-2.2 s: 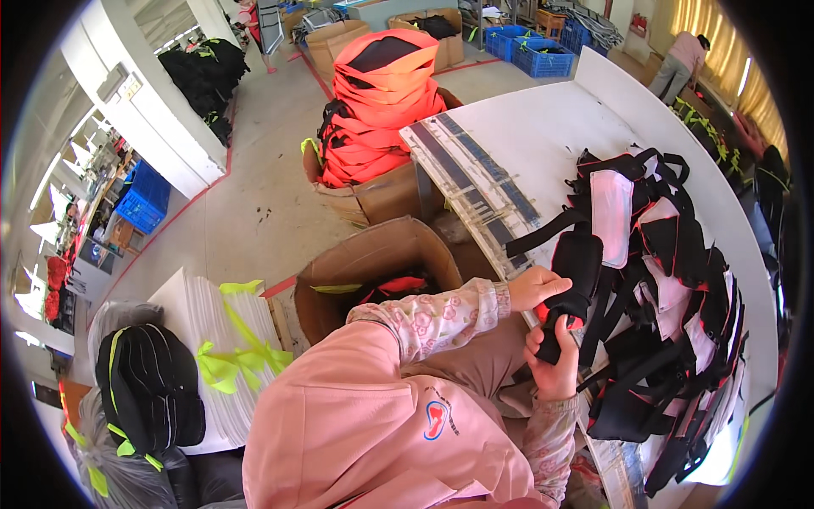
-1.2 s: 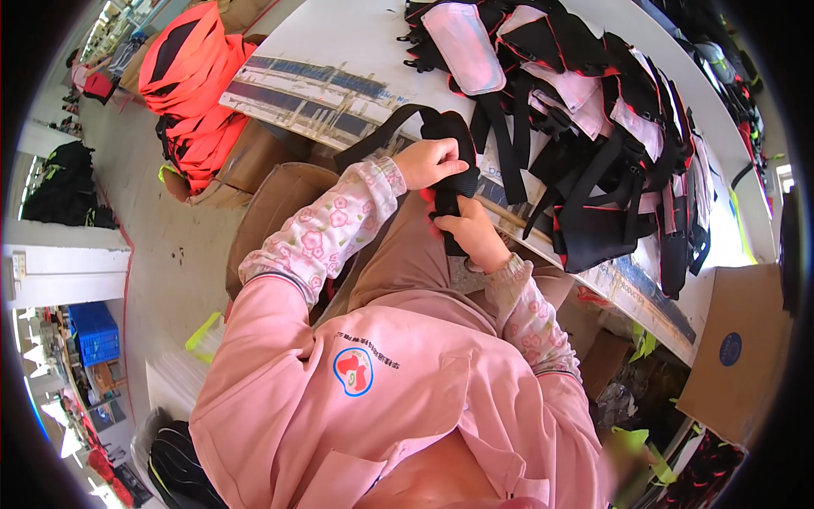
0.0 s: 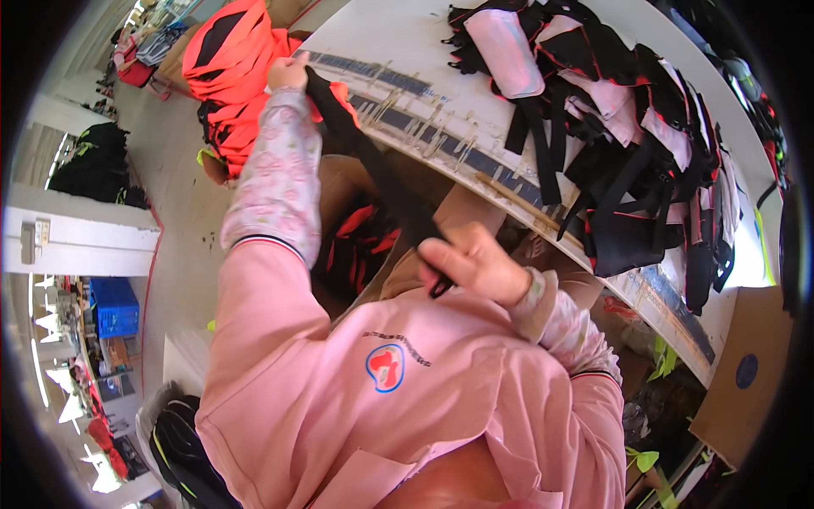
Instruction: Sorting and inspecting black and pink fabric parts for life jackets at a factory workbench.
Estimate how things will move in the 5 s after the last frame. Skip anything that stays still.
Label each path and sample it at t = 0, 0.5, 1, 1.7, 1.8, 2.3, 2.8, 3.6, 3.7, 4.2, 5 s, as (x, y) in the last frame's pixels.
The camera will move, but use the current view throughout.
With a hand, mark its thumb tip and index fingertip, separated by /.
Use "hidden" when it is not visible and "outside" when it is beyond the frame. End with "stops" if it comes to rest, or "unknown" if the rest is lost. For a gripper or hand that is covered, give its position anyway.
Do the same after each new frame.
black and orange padded strap piece: (346, 125) (304, 171) (309, 213) hidden hidden hidden hidden hidden hidden hidden hidden
black and orange padded strap piece with pink lining: (505, 53) (505, 53) (505, 53) (492, 97) (517, 143) (552, 176) (512, 113) (459, 126) (455, 132) (456, 133) (493, 143)
wooden stick: (524, 205) hidden hidden hidden hidden hidden (571, 255) (656, 239) (646, 279) (619, 311) (654, 287)
left hand: (330, 50)/(317, 62) (277, 139)/(275, 148) (305, 229)/(300, 210) (476, 109)/(481, 67) (493, 138)/(499, 116) (533, 164)/(533, 137) (473, 84)/(492, 82) (439, 89)/(467, 89) (442, 86)/(474, 91) (473, 88)/(493, 92) (483, 147)/(487, 127)
right hand: (437, 233)/(437, 264) (446, 149)/(435, 192) (475, 115)/(488, 114) (556, 92)/(549, 77) (580, 94)/(571, 78) (558, 96)/(557, 88) (555, 192)/(551, 142) (653, 244)/(655, 233) (667, 273)/(671, 263) (643, 300)/(646, 295) (503, 202)/(515, 174)

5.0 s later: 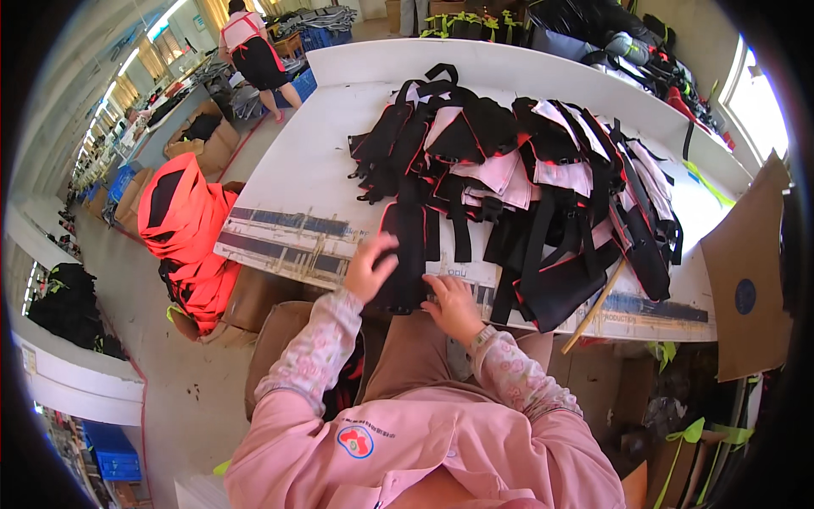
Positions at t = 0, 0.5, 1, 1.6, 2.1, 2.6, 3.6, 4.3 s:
black and orange padded strap piece with pink lining: (403, 255) (394, 257) (400, 253) (397, 253) (394, 239) (399, 274) (423, 256) (412, 259)
left hand: (394, 264)/(392, 244) (397, 318)/(403, 275) (399, 301)/(399, 283) (395, 288)/(396, 281) (402, 283)/(401, 257) (377, 273)/(391, 267) (400, 267)/(419, 266) (367, 254)/(385, 245)
right hand: (429, 303)/(429, 275) (413, 310)/(411, 276) (413, 307)/(411, 276) (413, 302)/(405, 278) (421, 261)/(415, 257) (415, 268)/(417, 265) (450, 235)/(442, 239) (454, 244)/(442, 247)

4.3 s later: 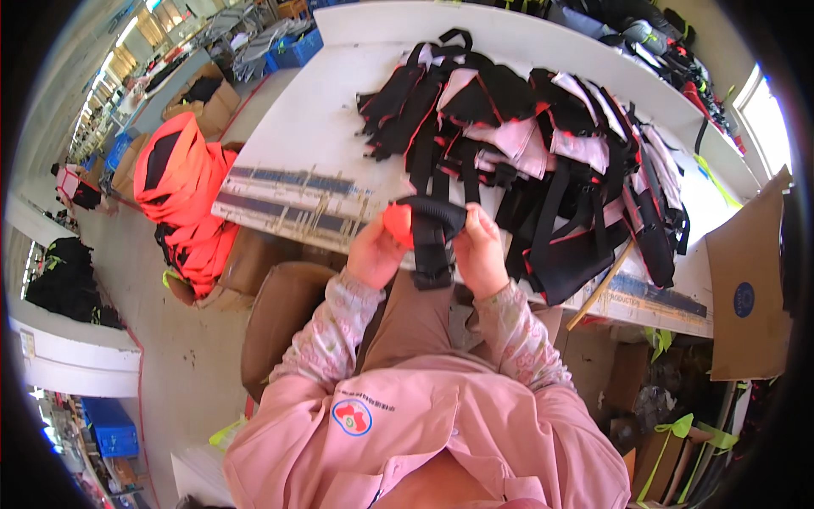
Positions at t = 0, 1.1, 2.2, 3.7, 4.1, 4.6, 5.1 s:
black and orange padded strap piece with pink lining: (425, 223) (413, 210) (326, 230) hidden hidden hidden hidden
black and orange padded strap piece: (572, 262) (572, 262) (572, 262) (572, 266) (492, 159) (430, 218) (434, 234)
left hand: (379, 215)/(399, 206) (395, 212)/(393, 206) (300, 177)/(295, 192) (449, 234)/(450, 226) (428, 166)/(441, 136) (424, 271)/(419, 251) (429, 261)/(420, 246)
right hand: (471, 210)/(460, 212) (415, 256)/(433, 237) (374, 292)/(372, 269) (581, 277)/(575, 267) (543, 195)/(529, 163) (445, 262)/(439, 244) (452, 250)/(447, 244)

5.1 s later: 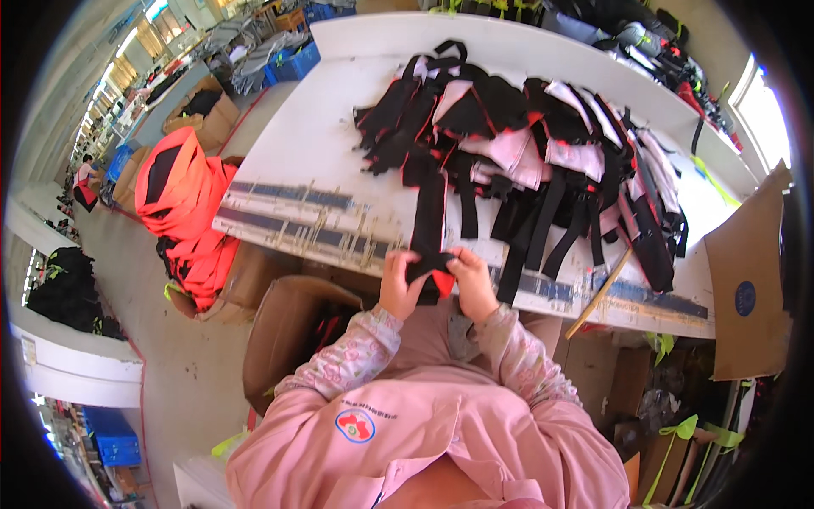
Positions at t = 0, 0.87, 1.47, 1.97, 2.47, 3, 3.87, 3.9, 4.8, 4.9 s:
black and orange padded strap piece: (430, 248) (431, 255) (438, 262) (437, 252) (398, 228) (418, 260) (398, 245) (393, 242) (244, 319) (267, 333)
left hand: (426, 274)/(417, 260) (405, 244)/(428, 252) (422, 264)/(434, 265) (394, 250)/(413, 240) (370, 229)/(398, 221) (409, 247)/(402, 244) (379, 215)/(377, 230) (366, 205)/(366, 221) (190, 299)/(182, 304) (209, 301)/(201, 303)
right hand: (449, 263)/(443, 257) (463, 244)/(451, 246) (465, 243)/(460, 244) (476, 237)/(459, 239) (448, 242)/(435, 244) (415, 283)/(444, 243) (403, 276)/(417, 237) (401, 276)/(410, 237) (400, 265)/(399, 246) (460, 196)/(461, 179)

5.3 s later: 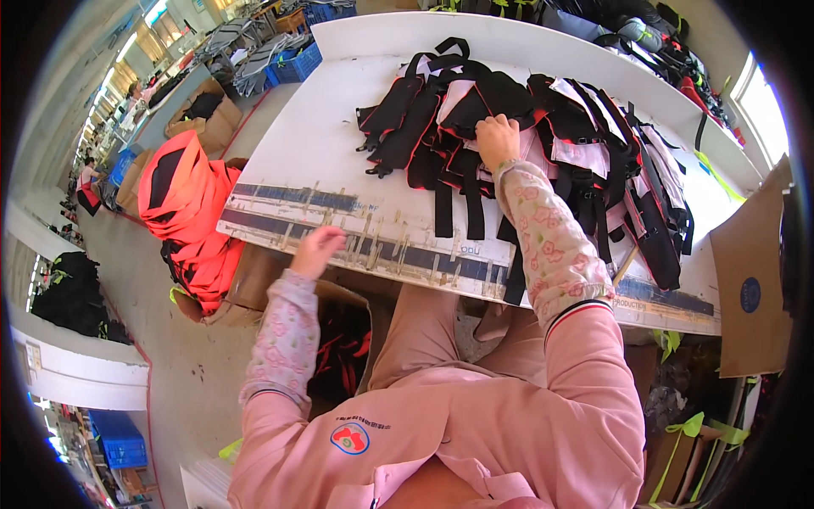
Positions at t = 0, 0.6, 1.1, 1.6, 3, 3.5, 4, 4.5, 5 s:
black and orange padded strap piece: (468, 113) (434, 233) (437, 237) (425, 249) (429, 250) (416, 235) (401, 234) (415, 248) (386, 246)
left hand: (338, 241)/(341, 237) (442, 288)/(439, 270) (425, 276)/(425, 262) (403, 264)/(421, 258) (400, 256)/(424, 250) (381, 241)/(395, 234) (385, 240)/(392, 253) (415, 259)/(410, 255) (371, 215)/(365, 229)
right hand: (477, 137)/(479, 129) (454, 274)/(457, 266) (455, 263)/(458, 261) (447, 258)/(451, 257) (470, 245)/(463, 248) (451, 246)/(447, 256) (417, 276)/(410, 277) (416, 283)/(440, 250) (400, 281)/(412, 258)

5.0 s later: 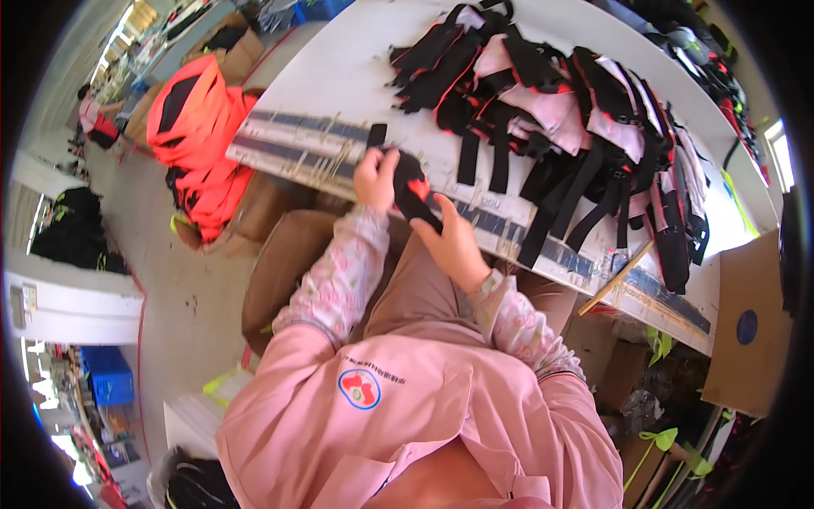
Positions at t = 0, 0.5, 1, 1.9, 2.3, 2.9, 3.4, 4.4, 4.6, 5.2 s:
black and orange padded strap piece: (410, 187) (266, 216) hidden hidden hidden hidden hidden hidden hidden hidden
black and orange padded strap piece: (535, 64) (535, 64) (535, 64) (453, 175) (453, 179) (451, 187) (452, 192) (474, 188) (483, 192) (463, 170)
left hand: (398, 153)/(389, 167) (230, 170)/(225, 182) (228, 252)/(225, 253) (452, 243)/(453, 214) (452, 229)/(455, 213) (424, 207)/(428, 192) (433, 200)/(459, 201) (421, 191)/(438, 188) (405, 186)/(423, 187) (434, 178)/(424, 168)
right hand: (420, 225)/(436, 204) (375, 299)/(373, 281) (540, 100)/(543, 77) (466, 239)/(472, 221) (471, 228)/(472, 221) (461, 207)/(459, 206) (487, 200)/(484, 202) (504, 194)/(493, 189) (520, 194)/(502, 186) (453, 220)/(452, 210)

